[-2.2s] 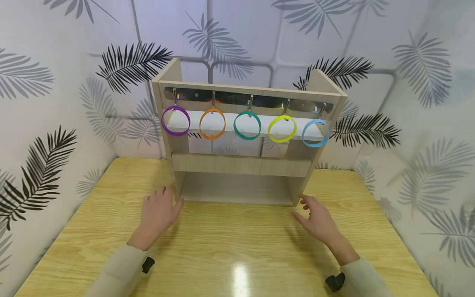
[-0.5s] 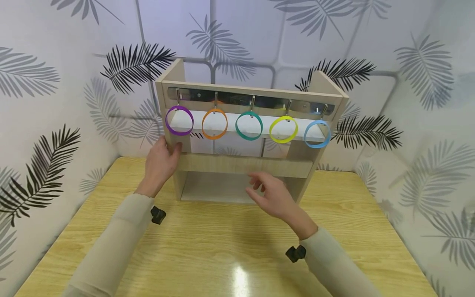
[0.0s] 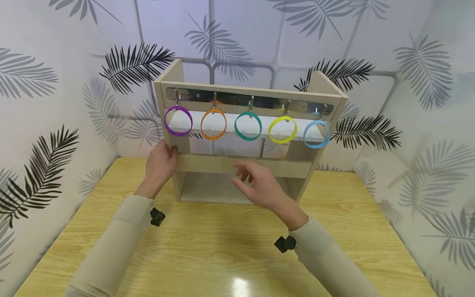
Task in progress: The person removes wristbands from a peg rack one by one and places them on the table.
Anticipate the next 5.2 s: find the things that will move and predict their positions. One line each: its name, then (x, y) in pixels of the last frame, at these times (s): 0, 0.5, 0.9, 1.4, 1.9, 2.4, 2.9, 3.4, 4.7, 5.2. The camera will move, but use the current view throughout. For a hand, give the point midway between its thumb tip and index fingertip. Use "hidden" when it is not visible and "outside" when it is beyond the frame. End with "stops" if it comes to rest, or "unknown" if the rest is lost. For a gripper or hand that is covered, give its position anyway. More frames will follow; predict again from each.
purple wristband: (178, 121) (178, 121) (178, 121) (178, 121) (178, 121) (178, 121) (177, 121) (177, 121) (176, 124) (185, 141)
right hand: (235, 172) (225, 160) (215, 153) (204, 144) (196, 130) (195, 123) (193, 122) (192, 119) (194, 120) (201, 131)

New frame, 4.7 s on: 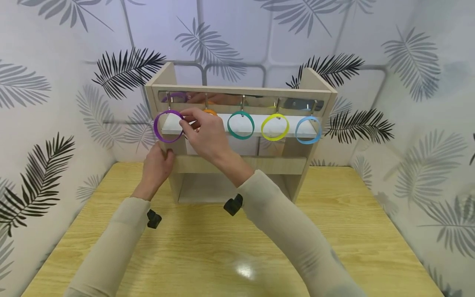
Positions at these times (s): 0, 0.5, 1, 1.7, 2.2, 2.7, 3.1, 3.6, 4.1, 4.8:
purple wristband: (169, 126) (179, 143) (197, 155) (207, 183) (207, 204) (207, 212) (207, 215) (207, 214) (204, 217) (203, 218)
right hand: (186, 122) (194, 132) (211, 144) (218, 171) (218, 191) (217, 198) (217, 201) (218, 201) (216, 203) (214, 205)

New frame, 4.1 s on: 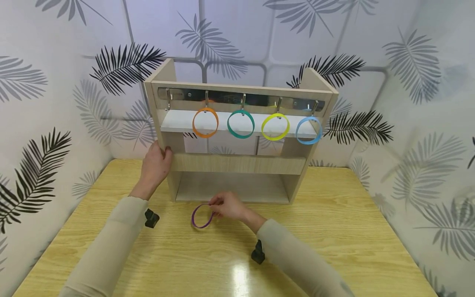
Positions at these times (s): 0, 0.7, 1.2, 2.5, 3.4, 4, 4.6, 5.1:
right hand: (214, 202) (212, 204) (209, 206) (217, 185) (219, 159) (220, 142) (222, 126) (218, 120)

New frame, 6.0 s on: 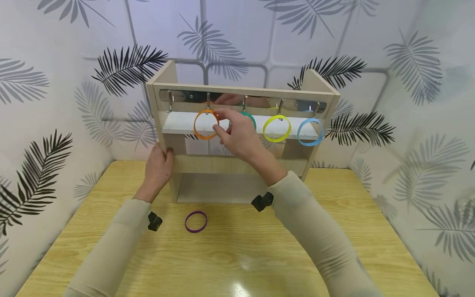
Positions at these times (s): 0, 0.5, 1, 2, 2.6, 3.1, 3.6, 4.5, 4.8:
orange wristband: (206, 125) (204, 125) (204, 127) (205, 135) (211, 152) (218, 169) (223, 186) (228, 205) (227, 211)
right hand: (216, 122) (217, 125) (217, 125) (219, 124) (223, 143) (229, 159) (232, 174) (234, 193) (233, 197)

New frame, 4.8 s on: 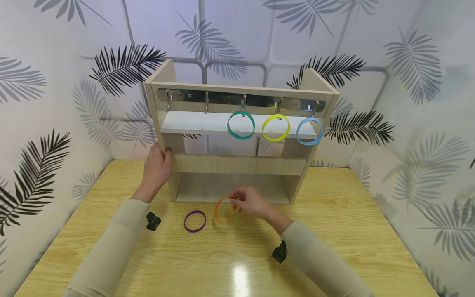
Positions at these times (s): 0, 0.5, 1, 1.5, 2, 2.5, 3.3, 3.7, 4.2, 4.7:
orange wristband: (226, 210) (222, 215) (221, 216) (221, 217) stops
right hand: (232, 197) (230, 200) (229, 202) (229, 205) (231, 203) (235, 199) (242, 184) (244, 175) (250, 157) (252, 141)

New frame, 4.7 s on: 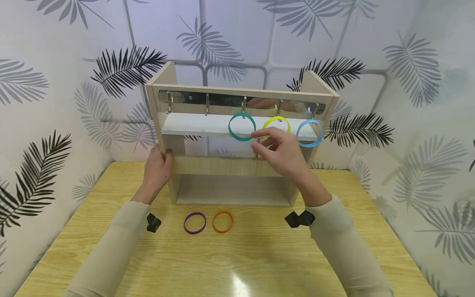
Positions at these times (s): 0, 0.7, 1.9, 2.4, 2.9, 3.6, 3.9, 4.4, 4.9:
teal wristband: (242, 127) (241, 127) (238, 127) (239, 129) (237, 130) (238, 143) (238, 155) (239, 174) (243, 187)
right hand: (252, 142) (251, 127) (247, 126) (249, 127) (249, 127) (250, 139) (249, 148) (248, 166) (251, 178)

